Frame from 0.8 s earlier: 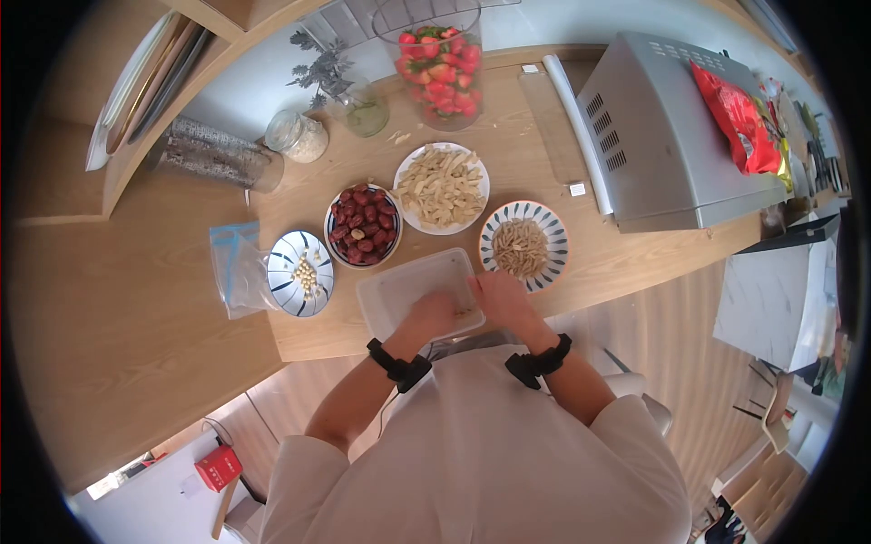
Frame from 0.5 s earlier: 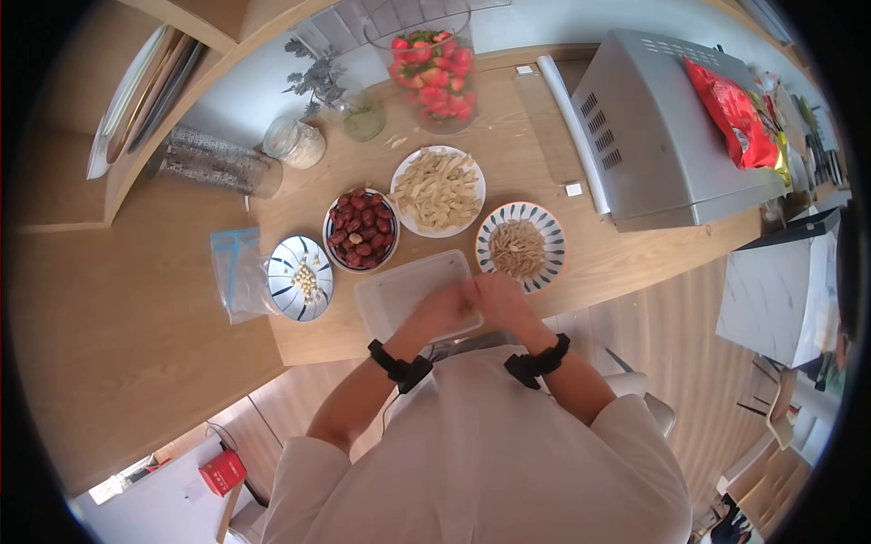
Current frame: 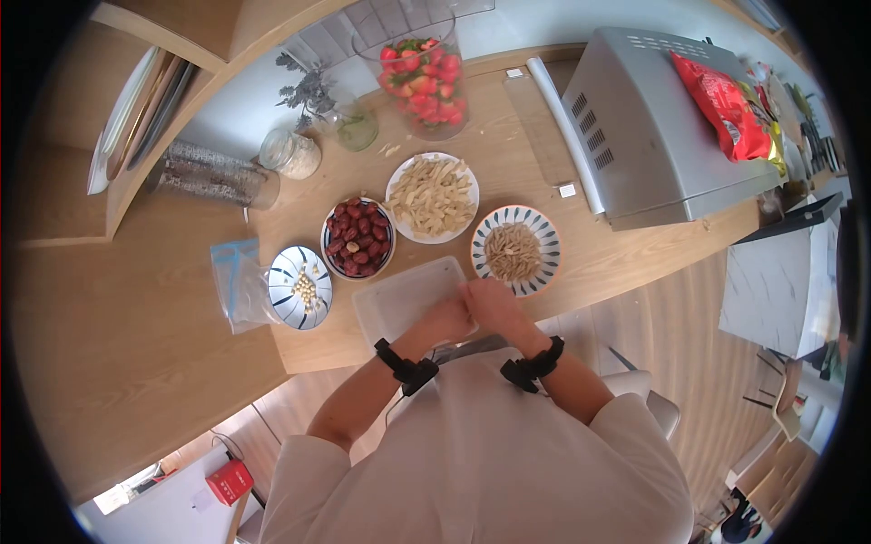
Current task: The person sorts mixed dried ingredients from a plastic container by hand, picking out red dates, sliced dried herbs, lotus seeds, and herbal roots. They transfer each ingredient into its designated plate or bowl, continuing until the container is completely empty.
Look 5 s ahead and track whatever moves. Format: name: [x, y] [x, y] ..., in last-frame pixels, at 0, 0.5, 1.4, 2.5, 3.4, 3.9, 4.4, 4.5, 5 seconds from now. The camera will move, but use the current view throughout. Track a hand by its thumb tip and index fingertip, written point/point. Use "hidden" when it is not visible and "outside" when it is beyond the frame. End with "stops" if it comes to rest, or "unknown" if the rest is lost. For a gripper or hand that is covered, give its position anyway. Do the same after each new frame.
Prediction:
left hand: [476, 317]/[472, 309] [470, 319]/[464, 317] [502, 255]/[502, 248] [463, 321]/[453, 313] [452, 314]/[447, 306] [440, 304]/[435, 300] [447, 315]/[437, 290] [448, 314]/[438, 291] [456, 305]/[450, 300]
right hand: [460, 287]/[474, 299] [460, 290]/[472, 298] [521, 243]/[523, 258] [459, 297]/[479, 306] [457, 293]/[475, 307] [458, 292]/[478, 307] [475, 295]/[490, 307] [475, 296]/[490, 307] [469, 296]/[483, 310]

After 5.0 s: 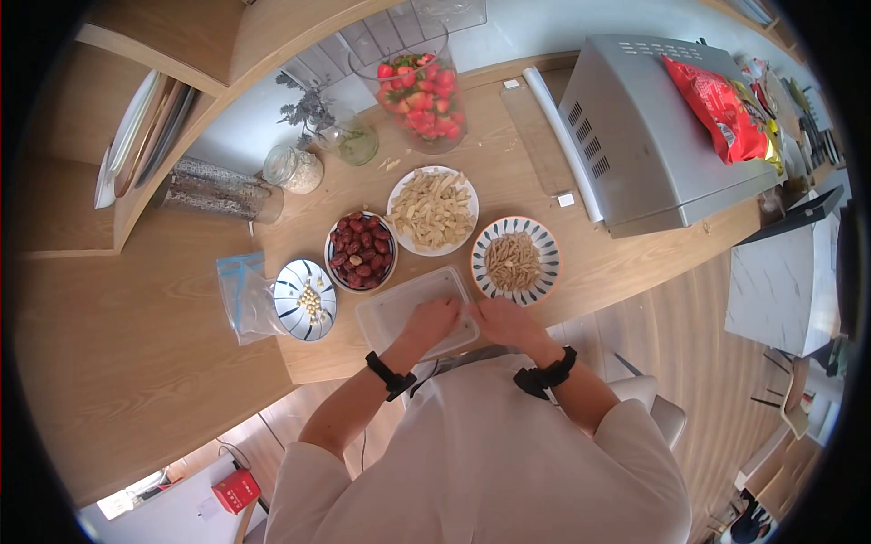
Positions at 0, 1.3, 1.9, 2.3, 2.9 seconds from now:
left hand: [458, 316]/[452, 311] [446, 309]/[443, 305] [467, 321]/[460, 321] [466, 317]/[458, 316] [492, 285]/[482, 278]
right hand: [470, 307]/[484, 320] [491, 300]/[502, 308] [466, 309]/[483, 318] [466, 308]/[484, 320] [517, 249]/[521, 261]

